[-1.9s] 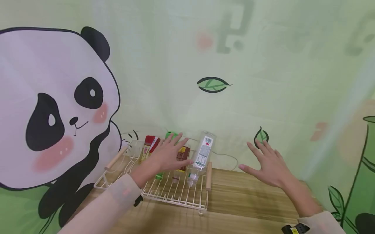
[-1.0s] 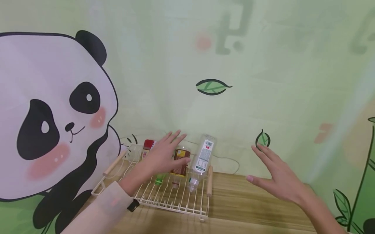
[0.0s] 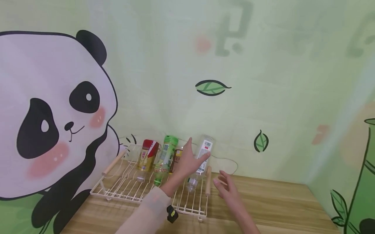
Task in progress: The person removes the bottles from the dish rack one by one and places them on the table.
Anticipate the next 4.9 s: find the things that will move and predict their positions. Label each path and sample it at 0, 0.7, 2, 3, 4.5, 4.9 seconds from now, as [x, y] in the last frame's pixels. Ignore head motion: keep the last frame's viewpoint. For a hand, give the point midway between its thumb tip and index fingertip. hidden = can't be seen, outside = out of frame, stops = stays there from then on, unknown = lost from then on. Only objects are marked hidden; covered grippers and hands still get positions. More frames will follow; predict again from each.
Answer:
clear bottle with white label: [203, 159] [202, 159] [202, 160] [216, 166] [224, 175] [229, 174]
left hand: [197, 143] [197, 157] [196, 159] [205, 163] [219, 171] [211, 163]
right hand: [213, 170] [206, 178] [205, 179] [232, 159] [221, 173] [232, 170]

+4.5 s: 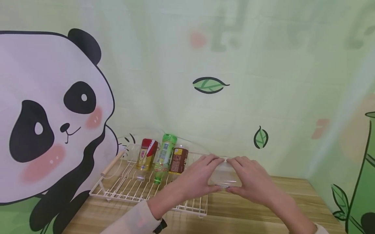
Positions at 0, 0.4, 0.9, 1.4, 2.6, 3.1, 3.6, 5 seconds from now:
clear bottle with white label: [224, 173] [228, 172] [259, 161] [294, 154] [300, 173] [299, 175] stops
left hand: [218, 169] [210, 161] [183, 146] [174, 146] [179, 153] [178, 153] [179, 154] [180, 158]
right hand: [221, 171] [232, 168] [254, 161] [285, 153] [294, 171] [292, 172] [289, 174] [286, 177]

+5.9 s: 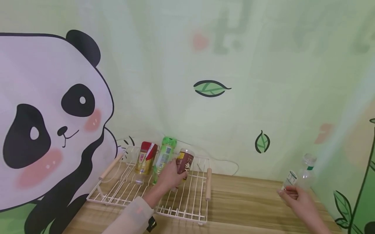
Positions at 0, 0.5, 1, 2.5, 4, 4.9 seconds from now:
bottle with brown label: [183, 164] [185, 163] [205, 170] [219, 184] [259, 163] [272, 169]
left hand: [180, 162] [183, 161] [201, 168] [211, 179] [176, 144] [166, 155]
right hand: [272, 182] [246, 170] [228, 169] [215, 179] [251, 160] [264, 165]

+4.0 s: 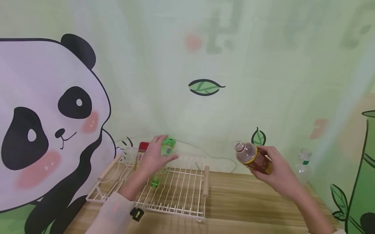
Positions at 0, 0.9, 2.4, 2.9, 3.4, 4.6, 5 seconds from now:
bottle with brown label: [254, 159] [268, 164] [267, 179] stops
green plastic bottle: [163, 159] [163, 159] [164, 159] [164, 159] [164, 158] [171, 158] [189, 163]
left hand: [173, 143] [164, 154] [163, 160] [162, 160] [163, 160] [168, 161] [182, 164]
right hand: [246, 157] [260, 161] [261, 176] [260, 177] [260, 178] [247, 185] [233, 173]

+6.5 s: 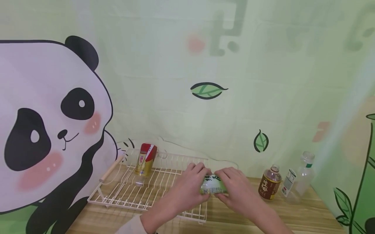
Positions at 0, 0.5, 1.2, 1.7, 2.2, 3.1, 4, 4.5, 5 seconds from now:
green plastic bottle: [212, 184] [214, 182] [244, 167] [251, 169] [252, 178] [250, 178] [249, 179] [252, 174] [252, 174]
bottle with red and gold label: [145, 162] [145, 162] [145, 162] [145, 162] [145, 161] [145, 161] [145, 161] [145, 156] [162, 151]
left hand: [207, 180] [203, 171] [160, 140] [147, 143] [146, 153] [146, 160] [145, 162] [145, 159] [160, 154]
right hand: [210, 179] [215, 177] [234, 166] [240, 166] [243, 173] [243, 178] [244, 183] [242, 190] [243, 172]

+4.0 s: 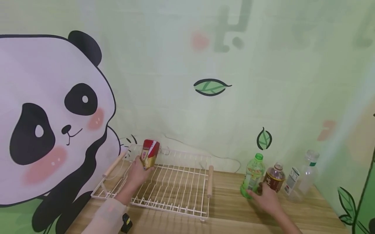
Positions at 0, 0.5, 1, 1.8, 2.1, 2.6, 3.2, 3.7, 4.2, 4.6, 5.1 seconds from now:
bottle with red and gold label: [148, 157] [147, 153] [164, 147] [211, 169] [210, 177] [211, 180] [220, 174] [233, 168] [228, 170] [227, 175] [226, 176]
left hand: [148, 158] [148, 156] [162, 150] [198, 168] [202, 173] [204, 176] [201, 170] [183, 200] [182, 210] stops
right hand: [246, 181] [244, 187] [246, 170] [221, 166] [212, 172] [211, 174] [220, 170] [226, 165] [224, 166] [223, 169] [222, 171]

